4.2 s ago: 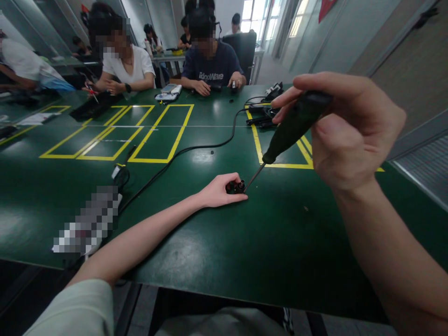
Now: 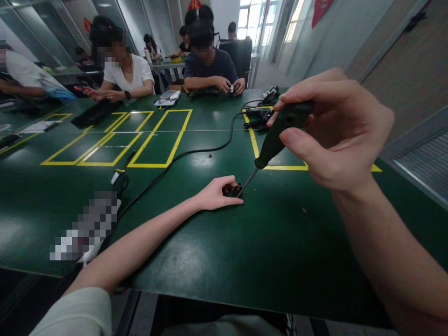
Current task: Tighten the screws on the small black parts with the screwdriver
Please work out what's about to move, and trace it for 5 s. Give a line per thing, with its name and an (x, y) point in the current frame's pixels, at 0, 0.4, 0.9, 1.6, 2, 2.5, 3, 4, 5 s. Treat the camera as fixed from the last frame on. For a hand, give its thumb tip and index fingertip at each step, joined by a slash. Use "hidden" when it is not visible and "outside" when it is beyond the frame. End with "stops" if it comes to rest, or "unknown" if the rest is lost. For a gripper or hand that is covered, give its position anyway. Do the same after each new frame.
green-handled screwdriver: (271, 146) (271, 146) (269, 148) (268, 141) (260, 128) (260, 126) (258, 134) stops
small black housing: (232, 190) (231, 190) (231, 190) (231, 188) (229, 184) stops
left hand: (244, 203)/(233, 194) (244, 203)/(234, 194) (244, 203)/(233, 195) (244, 201)/(230, 192) (242, 193)/(224, 186) (240, 192)/(229, 187) (240, 193)/(228, 186) (239, 189)/(227, 184) (240, 189)/(228, 184)
right hand: (279, 135)/(283, 93) (278, 134)/(280, 97) (289, 130)/(284, 116) (281, 77)/(276, 114) (304, 9)/(257, 100) (277, 38)/(251, 95) (308, 6)/(263, 113) (309, 27)/(269, 105) (326, 11)/(267, 98)

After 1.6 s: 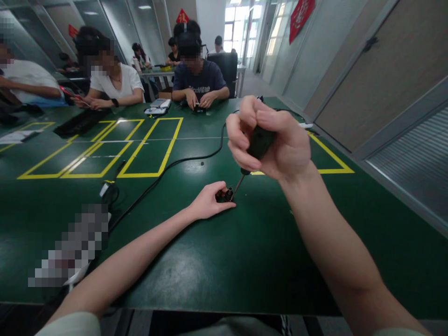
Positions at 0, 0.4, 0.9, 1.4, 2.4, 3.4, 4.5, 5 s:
green-handled screwdriver: (253, 154) (246, 143) (246, 142) (244, 148) (246, 149) (243, 151) (238, 144) (234, 145)
left hand: (237, 206)/(223, 199) (234, 199)/(217, 192) (233, 198)/(222, 193) stops
right hand: (258, 106)/(258, 132) (274, 51)/(242, 118) (255, 71)/(237, 113) (277, 51)/(248, 130) (278, 67)/(253, 122) (289, 59)/(250, 118) (265, 70)/(226, 98) (262, 72)/(229, 116)

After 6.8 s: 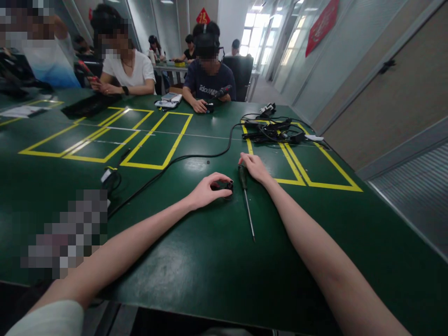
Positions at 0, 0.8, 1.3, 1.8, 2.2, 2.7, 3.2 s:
small black housing: (223, 186) (226, 177) (206, 179) (196, 177) (202, 187) (215, 189) (215, 189)
small black ring cap: hidden hidden (212, 184) (157, 158) stops
left hand: (232, 194)/(232, 185) (232, 183)/(234, 177) (215, 189)/(215, 183) (197, 198)/(208, 177) (213, 203)/(216, 181) (229, 202)/(224, 190) (229, 200)/(221, 194)
right hand: (234, 160)/(236, 158) (234, 155)/(235, 155) (234, 156)/(235, 155) (233, 157)/(235, 156) (260, 189)/(261, 187) (276, 196)/(272, 197) (246, 192)/(235, 186)

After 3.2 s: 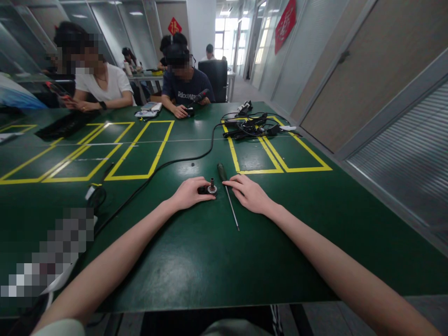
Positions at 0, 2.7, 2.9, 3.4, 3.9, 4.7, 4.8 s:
small black housing: (202, 190) (118, 151) (120, 150) (126, 154) (131, 159) (133, 162) (135, 164)
metal shaft with round base: (212, 187) (139, 164) (139, 164) (139, 164) hidden hidden hidden
left hand: (216, 198)/(209, 194) (127, 155)/(122, 154) (130, 152)/(124, 147) (134, 157)/(130, 152) (138, 161)/(134, 158) (142, 166)/(134, 160) (143, 168)/(135, 163)

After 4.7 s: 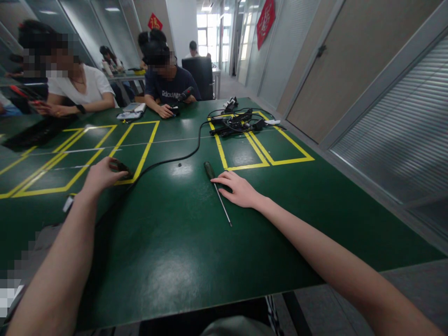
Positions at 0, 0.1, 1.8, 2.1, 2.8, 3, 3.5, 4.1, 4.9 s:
green-handled screwdriver: (214, 184) (214, 184) (217, 183) (224, 172) (228, 167) (232, 166) (250, 151) (249, 148) (226, 145)
small black housing: (118, 168) (120, 169) (129, 168) (132, 164) (138, 155) (189, 172) (210, 188) stops
left hand: (128, 171)/(119, 166) (130, 173)/(120, 169) (141, 172)/(129, 168) unknown
right hand: (219, 189)/(210, 182) (219, 189)/(210, 182) (215, 194)/(216, 192) (222, 175)/(220, 176) (227, 168)/(223, 171) (229, 167)/(224, 168) (230, 165)/(227, 163) (224, 177)/(223, 176) (214, 176)/(220, 175)

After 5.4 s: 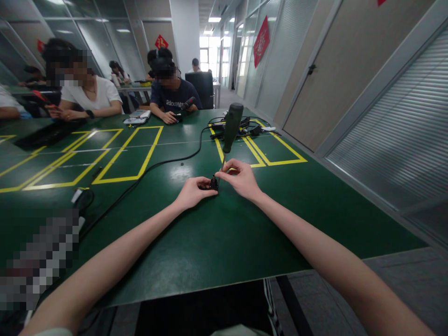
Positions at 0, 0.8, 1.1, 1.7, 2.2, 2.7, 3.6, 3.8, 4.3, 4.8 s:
green-handled screwdriver: (227, 147) (223, 143) (224, 143) (221, 140) (225, 141) (228, 137) (229, 136) (229, 136) (225, 136) (226, 138)
left hand: (218, 193)/(215, 187) (221, 190)/(219, 177) (222, 186)/(220, 182) (224, 185)/(221, 185) (216, 192)/(215, 182) (215, 188)/(216, 182) (215, 189)/(219, 182) stops
right hand: (214, 172)/(220, 174) (218, 171)/(216, 168) (218, 170)/(213, 170) (207, 120)/(216, 104) (224, 111)/(220, 99) (236, 100)/(226, 102) (226, 111)/(229, 99) (228, 108)/(229, 101) (224, 111)/(225, 99) (227, 108)/(227, 102)

